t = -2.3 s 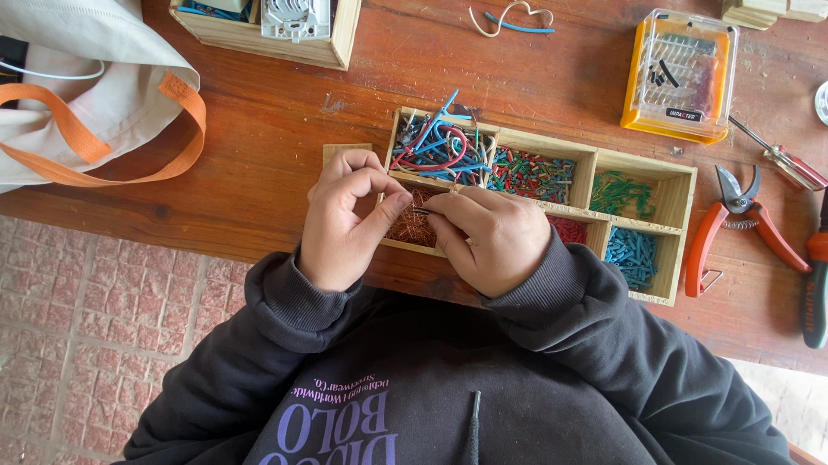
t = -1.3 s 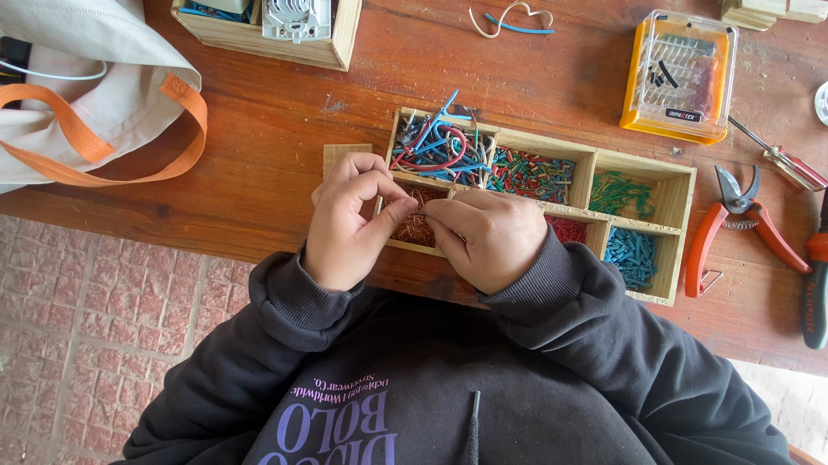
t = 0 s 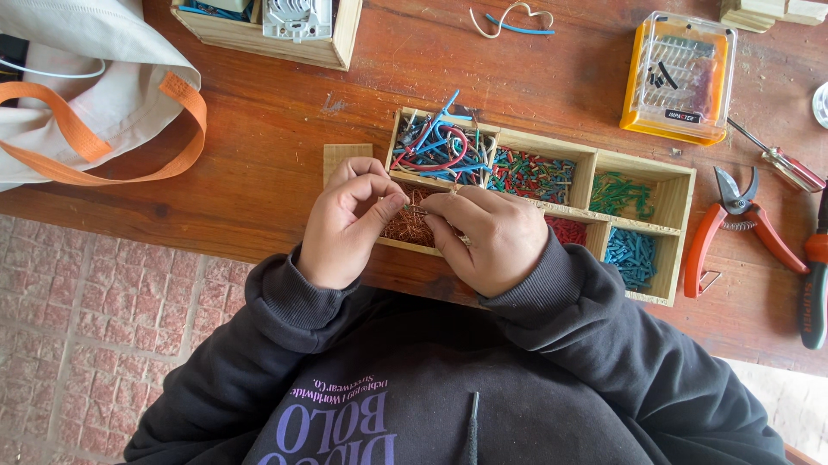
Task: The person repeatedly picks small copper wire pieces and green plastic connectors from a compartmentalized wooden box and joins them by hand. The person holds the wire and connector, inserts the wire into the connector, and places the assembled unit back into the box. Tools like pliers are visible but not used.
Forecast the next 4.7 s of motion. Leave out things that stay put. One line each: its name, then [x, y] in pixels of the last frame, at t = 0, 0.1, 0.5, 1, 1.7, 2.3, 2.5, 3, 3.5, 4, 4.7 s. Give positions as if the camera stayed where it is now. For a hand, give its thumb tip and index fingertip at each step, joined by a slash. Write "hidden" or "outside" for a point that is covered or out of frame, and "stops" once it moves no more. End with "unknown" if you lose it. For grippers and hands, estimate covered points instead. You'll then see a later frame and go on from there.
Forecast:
small metal tweezers: [424, 211] [425, 209] [425, 206] [645, 212] [578, 173] hidden hidden hidden [654, 205] hidden hidden
left hand: [403, 195]/[404, 204] [401, 194]/[403, 201] [408, 195]/[403, 202] [371, 147]/[384, 159] [373, 87]/[391, 98] [390, 95]/[404, 112] [390, 97]/[404, 112] [390, 95]/[402, 111] [387, 98]/[398, 113] [386, 101]/[399, 118] [365, 86]/[378, 104]
right hand: [430, 218]/[425, 208] [429, 217]/[424, 205] [434, 219]/[432, 210] [656, 224]/[651, 211] [603, 171]/[586, 168] [562, 163]/[555, 165] [564, 167]/[560, 166] [585, 163]/[580, 161] [676, 205]/[676, 202] [614, 191]/[606, 181] [553, 161]/[555, 165]

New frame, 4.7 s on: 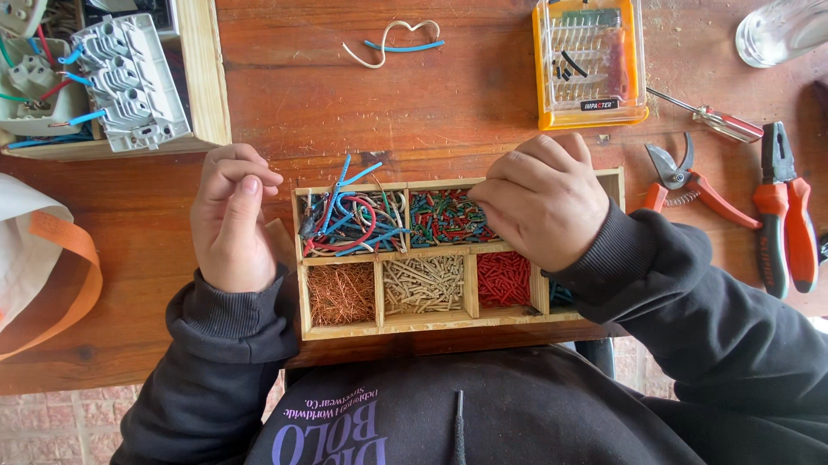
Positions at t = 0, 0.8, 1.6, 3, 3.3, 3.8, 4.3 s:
left hand: [251, 181]/[276, 189] [253, 180]/[279, 193] [266, 188]/[287, 191] [279, 191]/[302, 198] stops
right hand: [479, 198]/[483, 199] [488, 192]/[488, 194] [593, 208]/[593, 204] [505, 194]/[504, 213] [520, 207]/[514, 214] [608, 208]/[611, 212] [609, 214]/[597, 209]

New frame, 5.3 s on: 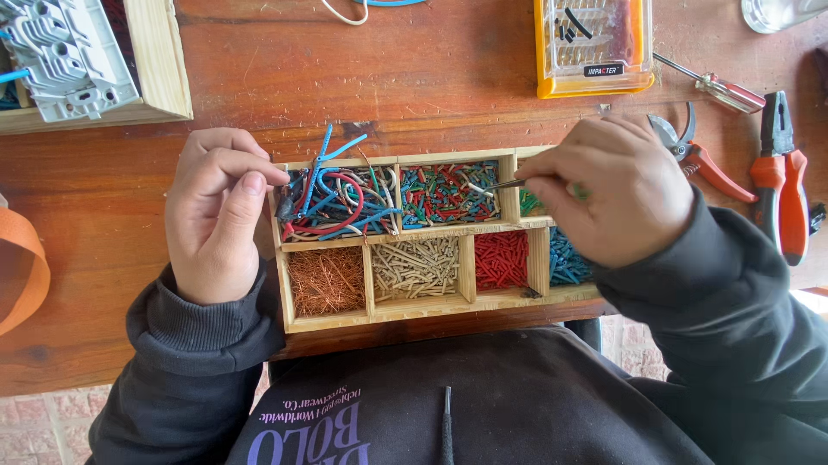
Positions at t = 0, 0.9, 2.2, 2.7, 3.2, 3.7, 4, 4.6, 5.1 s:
small metal tweezers: [512, 183] [553, 256] [391, 294] [376, 302] [368, 289] [367, 294] [365, 288] [372, 283] [365, 300]
short white insulated wire piece: [480, 190] [525, 282] [297, 311] [341, 309] [343, 296] [345, 292] hidden hidden hidden
left hand: [253, 173]/[281, 180] [255, 171]/[284, 181] [302, 300]/[295, 307] [339, 286]/[333, 304] [334, 279]/[333, 292] [336, 280]/[340, 291] [333, 281]/[347, 283] [327, 273]/[342, 281] [352, 294]/[354, 285]
right hand: [530, 175]/[523, 176] [580, 234]/[567, 234] [412, 289]/[406, 276] [410, 290]/[390, 292] [408, 287]/[380, 277] [421, 300]/[384, 286] [421, 298]/[372, 285] [418, 286]/[378, 277] [412, 299]/[380, 289]

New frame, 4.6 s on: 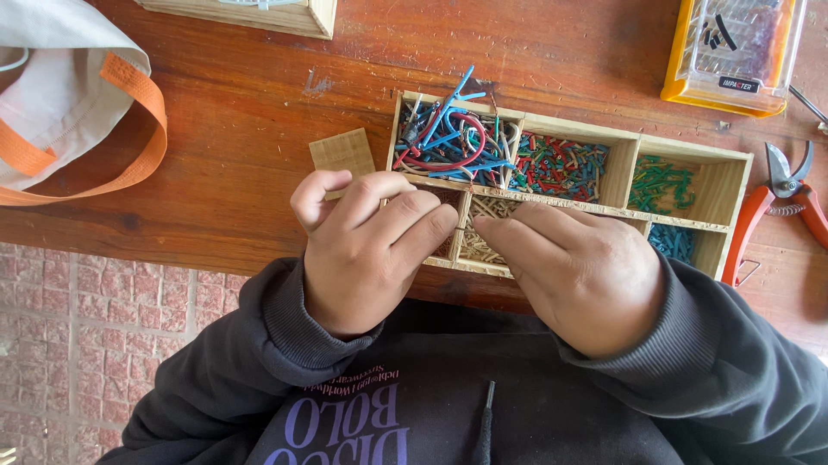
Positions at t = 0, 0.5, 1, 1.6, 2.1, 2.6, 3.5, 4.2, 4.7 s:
small metal tweezers: [470, 229] [466, 239] [463, 238] [487, 246] [453, 234] [611, 194] hidden hidden [579, 202]
short white insulated wire piece: hidden hidden hidden [404, 206] [417, 221] hidden hidden hidden hidden
left hand: [441, 203]/[449, 216] [454, 232]/[456, 224] [456, 217]/[436, 236] [405, 212]/[411, 202] [409, 205]/[419, 217] [493, 234]/[508, 238] [369, 148]/[385, 154] [369, 156]/[389, 153] [376, 148]/[398, 148]
right hand: [515, 242]/[478, 224] [516, 247]/[481, 233] [497, 242]/[477, 236] [494, 255]/[477, 234] [475, 241]/[458, 226] [625, 204]/[614, 185] [576, 128]/[566, 142] [576, 124]/[561, 132] [601, 186]/[586, 184]

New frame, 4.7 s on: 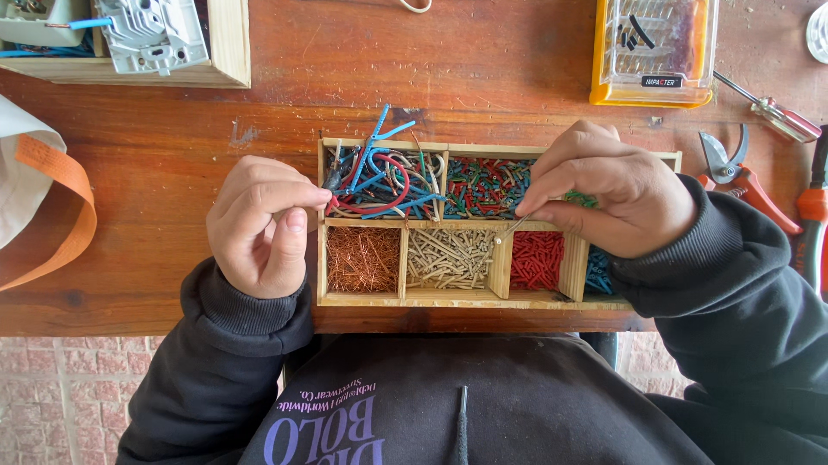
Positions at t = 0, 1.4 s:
right hand: [537, 204]/[521, 205] [541, 148]/[521, 170]

